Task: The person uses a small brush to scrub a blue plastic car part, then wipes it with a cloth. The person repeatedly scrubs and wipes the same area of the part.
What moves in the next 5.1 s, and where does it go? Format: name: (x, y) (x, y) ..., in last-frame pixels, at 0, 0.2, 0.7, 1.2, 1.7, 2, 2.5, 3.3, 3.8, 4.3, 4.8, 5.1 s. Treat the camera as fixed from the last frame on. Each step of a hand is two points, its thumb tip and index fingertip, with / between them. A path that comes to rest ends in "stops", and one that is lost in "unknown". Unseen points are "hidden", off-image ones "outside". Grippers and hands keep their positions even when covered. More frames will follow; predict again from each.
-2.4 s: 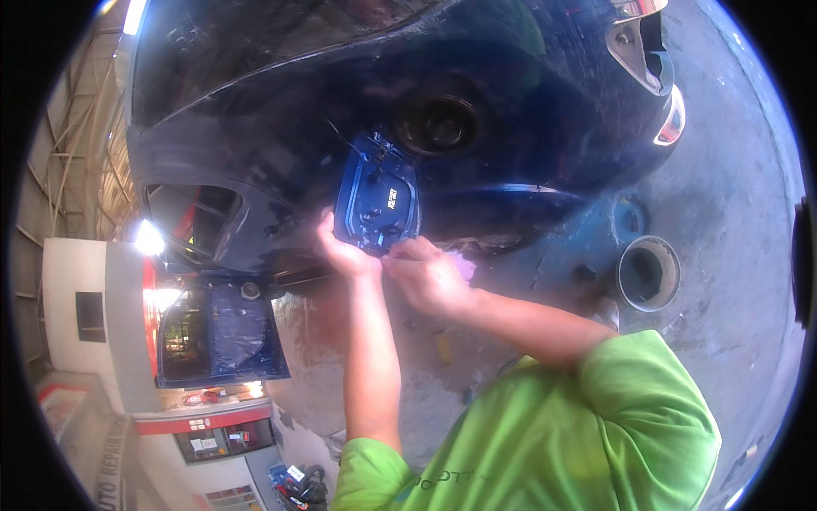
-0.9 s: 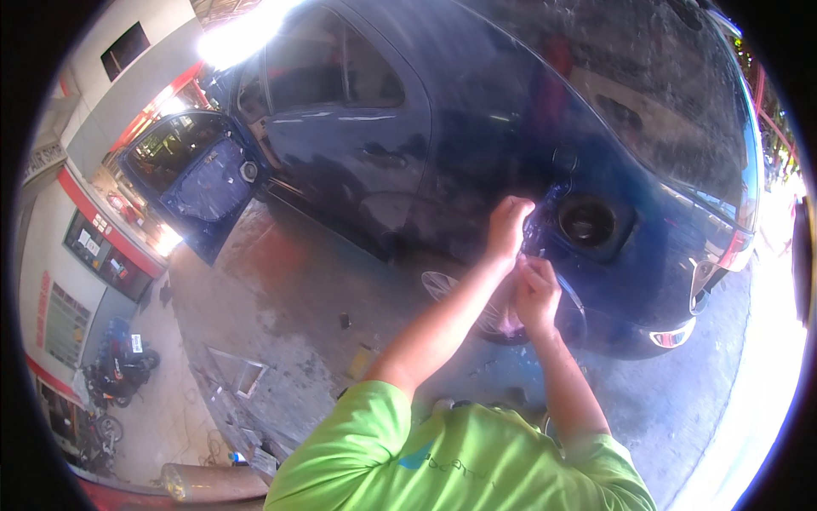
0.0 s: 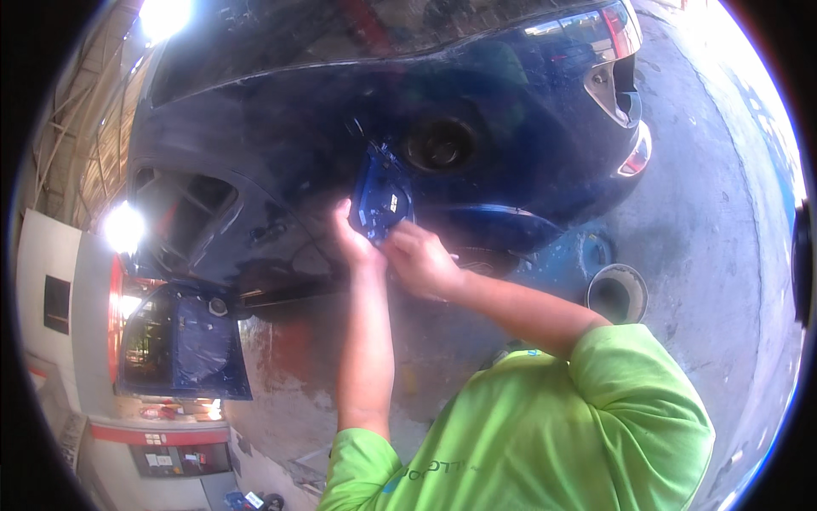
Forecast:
pink cloth: (451, 259) (424, 290) (442, 280) (456, 271) (418, 220) (380, 208) (423, 208) (413, 187) (426, 189) (467, 166) (523, 160) (513, 170)
left hand: (336, 203)/(360, 192) (331, 204)/(357, 191) (326, 208)/(353, 192) (329, 207)/(339, 199) (323, 214)/(339, 202) (322, 217)/(339, 205) (349, 205)/(349, 204) (381, 200)/(366, 195) (386, 196)/(370, 193) (387, 198)/(372, 192) (391, 212)/(373, 209) (406, 272)/(397, 266)
right hand: (387, 246)/(386, 244) (385, 249)/(383, 248) (387, 257)/(383, 254) (427, 223)/(423, 218) (387, 214)/(380, 203) (381, 208)/(376, 201) (415, 180)/(416, 175) (411, 162)/(407, 159) (388, 145)/(395, 143) (426, 119)/(431, 127) (478, 109)/(487, 123) (467, 118)/(479, 130)

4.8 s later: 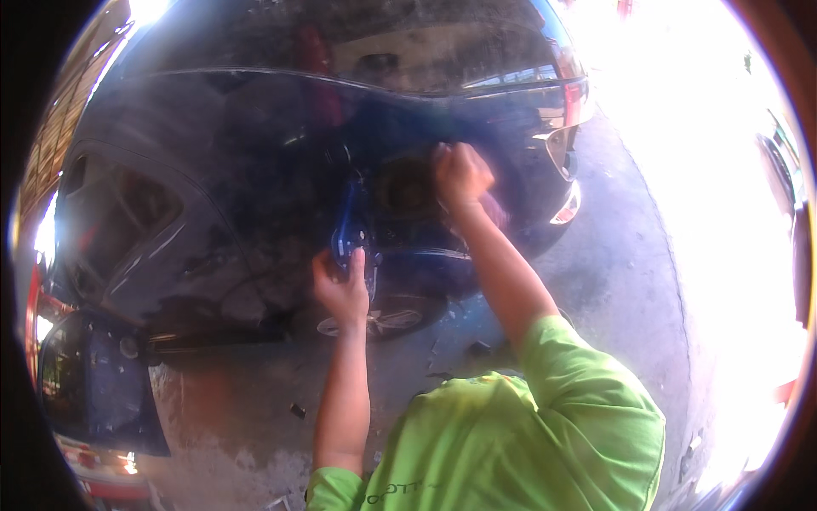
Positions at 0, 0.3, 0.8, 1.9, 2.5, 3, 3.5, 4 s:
pink cloth: (483, 208) (475, 217) (440, 229) (471, 269) (456, 309) (436, 257) (405, 224) (379, 223)
small pale scrubbing pad: hidden hidden (389, 343) (459, 312) hidden hidden hidden hidden
left hand: (356, 252)/(334, 247) (359, 317)/(345, 311) (374, 316)/(395, 316) (441, 296)/(451, 295) (438, 316)/(454, 308) (435, 259)/(423, 251) (417, 218)/(388, 225) (405, 217)/(370, 233)
right hand: (446, 159)/(453, 172) (438, 165)/(447, 178) (449, 220)/(446, 226) (466, 268)/(458, 267) (460, 318)/(455, 304) (484, 244)/(485, 253) (514, 75)/(532, 79) (513, 84)/(533, 87)

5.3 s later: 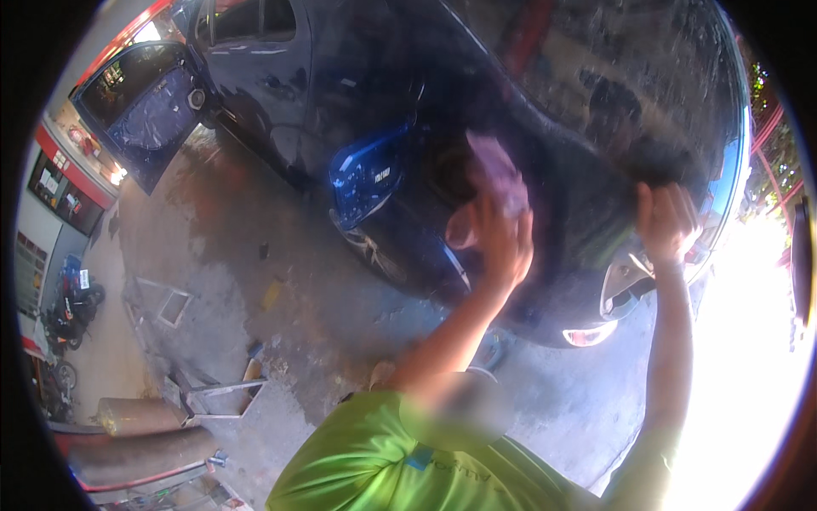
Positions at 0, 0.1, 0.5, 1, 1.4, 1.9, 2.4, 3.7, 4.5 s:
pink cloth: (492, 179) (485, 208) (491, 199) (453, 151) (456, 166) (475, 173) (440, 145) (459, 236) (483, 220)
left hand: (518, 213)/(504, 190) (521, 220)/(511, 198) (530, 219)/(519, 198) (497, 154)/(473, 146) (516, 155)/(484, 143) (521, 160)/(486, 147) (448, 162)/(445, 148) (501, 253)/(493, 225) (515, 232)/(513, 215)
right hand: (643, 181)/(657, 206) (644, 181)/(657, 206) (648, 182)/(658, 206) (649, 181)/(659, 204) (646, 180)/(658, 204) (643, 181)/(657, 207) (643, 180)/(657, 206) (640, 175)/(656, 202) (600, 172)/(624, 195)

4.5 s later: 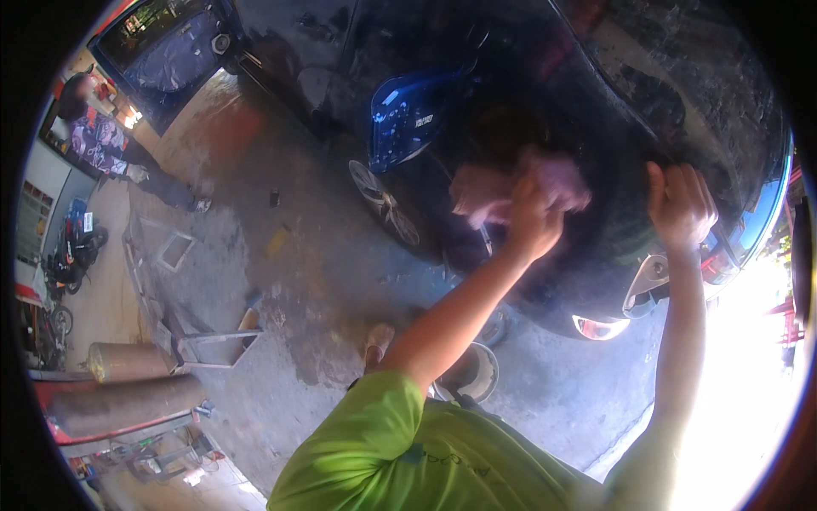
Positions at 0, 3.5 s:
pink cloth: (521, 188) (456, 243)
left hand: (552, 206)/(552, 189) (457, 247)/(467, 247)
right hand: (654, 161)/(673, 190) (736, 264)/(738, 257)

